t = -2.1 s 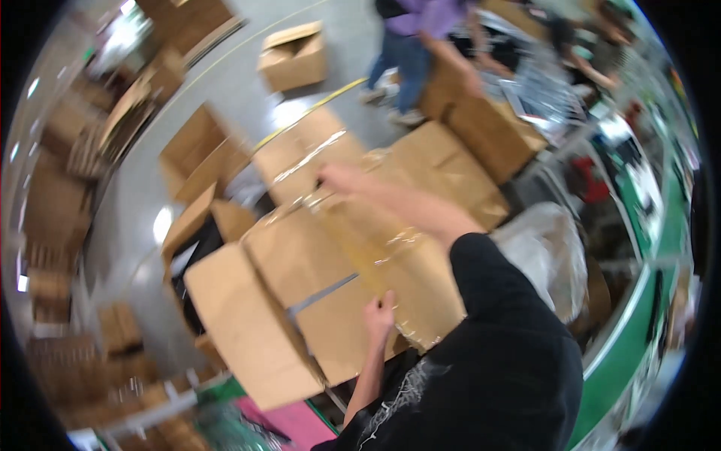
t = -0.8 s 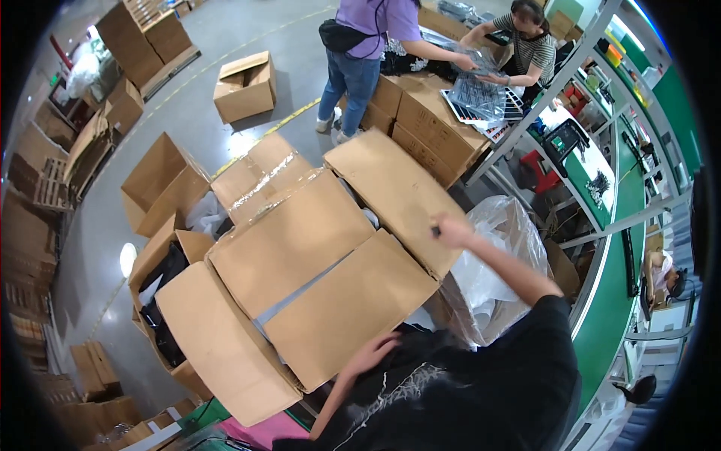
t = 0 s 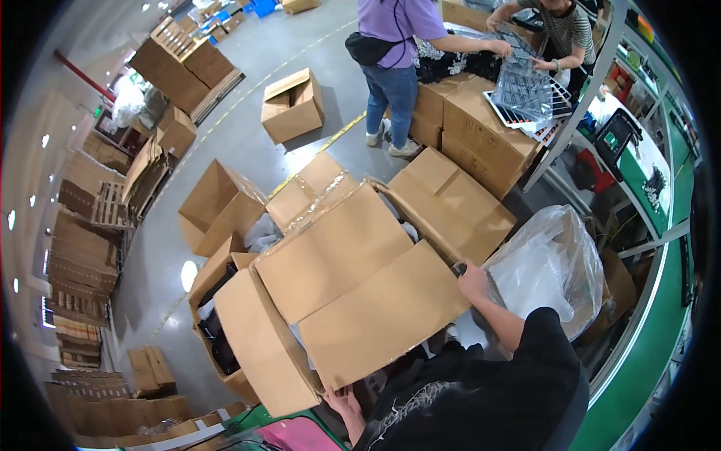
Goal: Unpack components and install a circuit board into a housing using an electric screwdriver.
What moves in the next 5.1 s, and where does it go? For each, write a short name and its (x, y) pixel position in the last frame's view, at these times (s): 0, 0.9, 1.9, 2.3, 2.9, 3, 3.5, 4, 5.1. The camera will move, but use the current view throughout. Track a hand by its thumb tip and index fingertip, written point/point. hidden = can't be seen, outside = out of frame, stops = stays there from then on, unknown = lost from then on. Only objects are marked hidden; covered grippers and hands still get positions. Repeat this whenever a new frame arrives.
large cardboard box with foam-wrapped parts: (344, 288) (338, 258) (357, 271) (352, 281) (363, 284) (362, 287) (349, 276) (326, 297) (299, 300)
small dark box cutter: (460, 268) hidden (405, 299) (409, 281) (414, 251) (411, 247) (352, 162) (282, 322) (328, 398)
red plastic stool: (407, 430) (407, 430) (407, 430) (407, 430) (407, 430) (407, 430) (407, 430) (419, 432) (454, 401)
left hand: (326, 387)/(323, 384) (339, 371)/(343, 367) (380, 405)/(367, 399) (374, 406)/(366, 401) (354, 394)/(351, 390) (357, 399)/(353, 394) (371, 438)/(366, 435) (404, 435)/(408, 431) (414, 414)/(413, 420)
right hand: (462, 274)/(463, 262) (355, 254)/(354, 241) (397, 315)/(389, 308) (380, 336)/(374, 334) (393, 259)/(395, 262) (393, 252)/(393, 255) (337, 149)/(336, 143) (277, 361)/(275, 359) (315, 434)/(309, 440)

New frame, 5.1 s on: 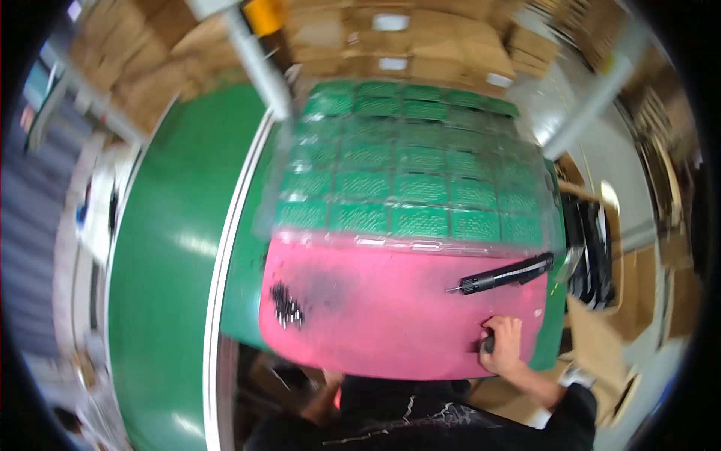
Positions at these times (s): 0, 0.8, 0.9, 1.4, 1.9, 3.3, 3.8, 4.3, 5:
large cardboard box with foam-wrapped parts: (569, 378) (569, 378) (569, 378) (533, 411) (531, 412) (495, 400) stops
small dark box cutter: (487, 343) (265, 234) (264, 237) hidden hidden (250, 207) hidden hidden hidden
red plastic stool: (338, 397) (344, 374) (346, 374) (323, 359) (330, 371) stops
left hand: (353, 346)/(345, 336) (349, 347)/(343, 339) (349, 347)/(344, 339) (319, 340)/(324, 337) (326, 338)/(331, 336) (318, 369)/(320, 370) (312, 373)/(304, 368) (307, 375)/(297, 373) (306, 366)/(298, 362)
right hand: (487, 335)/(488, 324) (252, 293)/(237, 278) (256, 297)/(240, 277) (589, 374)/(606, 363) (556, 434)/(576, 424) (551, 262)/(563, 248) unknown

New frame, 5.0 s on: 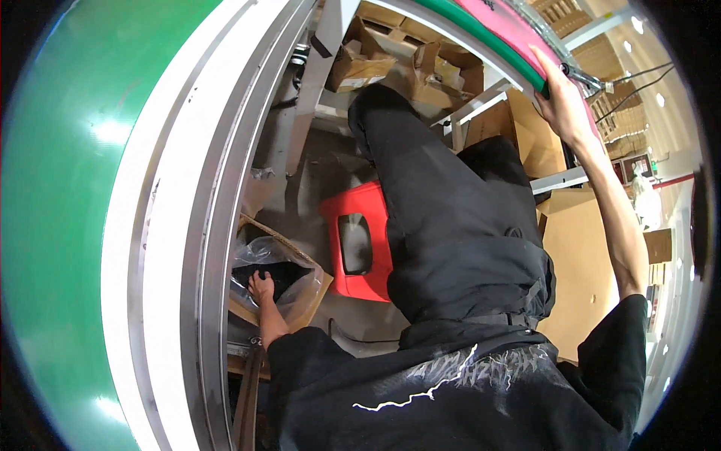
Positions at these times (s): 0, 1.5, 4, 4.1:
handful of black screws: (261, 277) (274, 291) hidden hidden
left hand: (269, 273)/(256, 270) (242, 274)/(258, 292) (320, 12)/(360, 48) (284, 89)/(323, 119)

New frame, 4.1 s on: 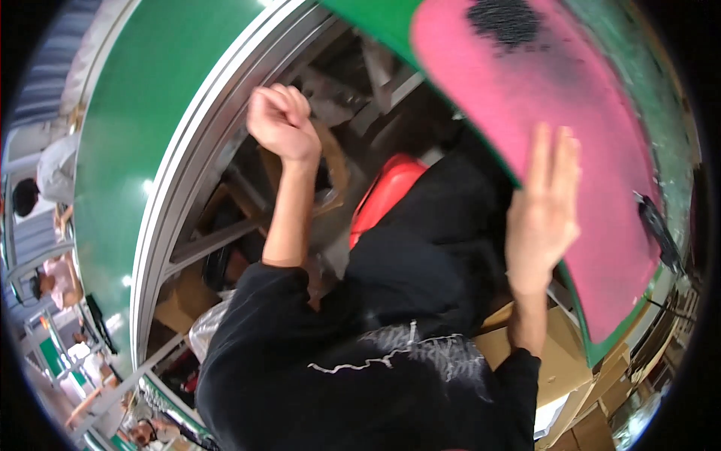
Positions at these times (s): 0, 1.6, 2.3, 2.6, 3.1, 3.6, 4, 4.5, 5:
handful of black screws: hidden (336, 182) (339, 187) (314, 184) (293, 181) (295, 171) (394, 43) outside (531, 23)
left hand: (261, 92)/(284, 109) (335, 177)/(335, 176) (348, 180)/(346, 183) (300, 175)/(304, 181) (288, 169)/(290, 174) (280, 149)/(289, 163) outside/(389, 33) outside outside/(563, 4)
right hand: (546, 184)/(547, 126) (584, 189)/(591, 132) (585, 197)/(591, 142) (569, 175)/(568, 123) (546, 174)/(551, 120) (316, 150)/(305, 148) (406, 30)/(375, 31) (563, 5)/outside (611, 34)/(586, 11)

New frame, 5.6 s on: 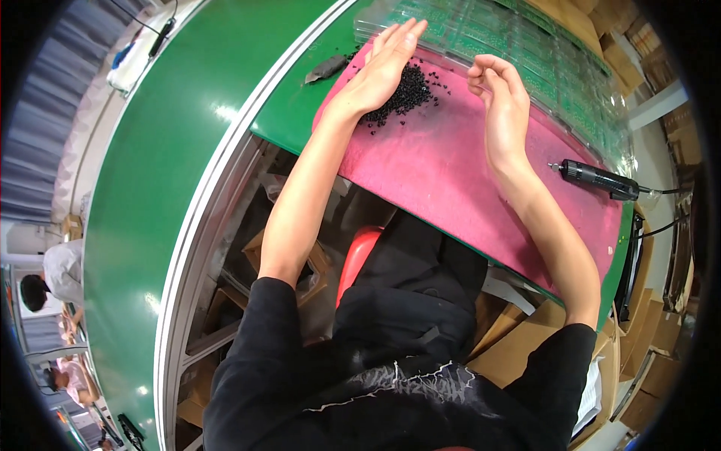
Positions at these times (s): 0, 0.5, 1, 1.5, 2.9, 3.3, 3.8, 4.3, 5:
handful of black screws: hidden hidden hidden (300, 268) (305, 271) (284, 270) (277, 250) (383, 72) (414, 74)
left hand: (412, 37)/(425, 27) (231, 202)/(258, 213) (304, 264)/(302, 262) (306, 265)/(296, 259) (307, 260)/(309, 264) (279, 259)/(283, 264) (252, 237)/(268, 246) (360, 21)/(383, 53) (392, 19)/(413, 38)
right hand: (490, 69)/(476, 59) (439, 223)/(418, 169) (503, 202)/(473, 165) (486, 215)/(470, 162) (483, 208)/(458, 165) (372, 241)/(355, 219) (286, 239)/(278, 250) (395, 61)/(369, 64) (438, 24)/(409, 27)

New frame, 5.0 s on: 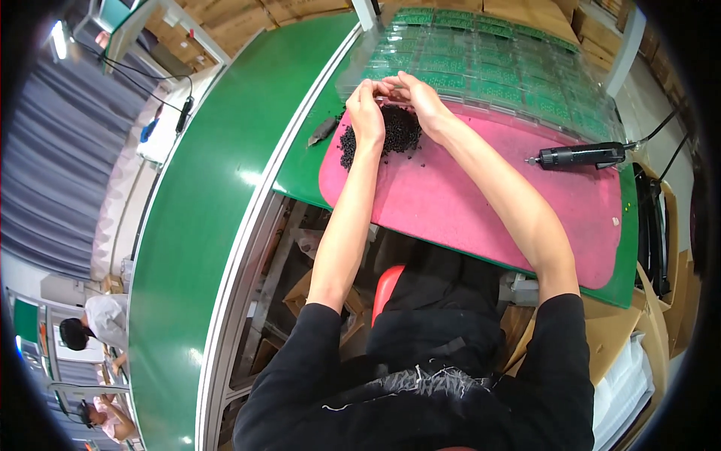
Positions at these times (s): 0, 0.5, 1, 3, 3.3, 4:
glossy black plastic housing: hidden hidden hidden (608, 304) (517, 219) (518, 209)
left hand: (363, 79)/(385, 89) (356, 57)/(391, 63) (401, 100)/(403, 84) (506, 333)/(536, 271) (430, 208)/(437, 181) (465, 169)/(464, 158)
right hand: (401, 71)/(382, 80) (518, 58)/(508, 51) unknown

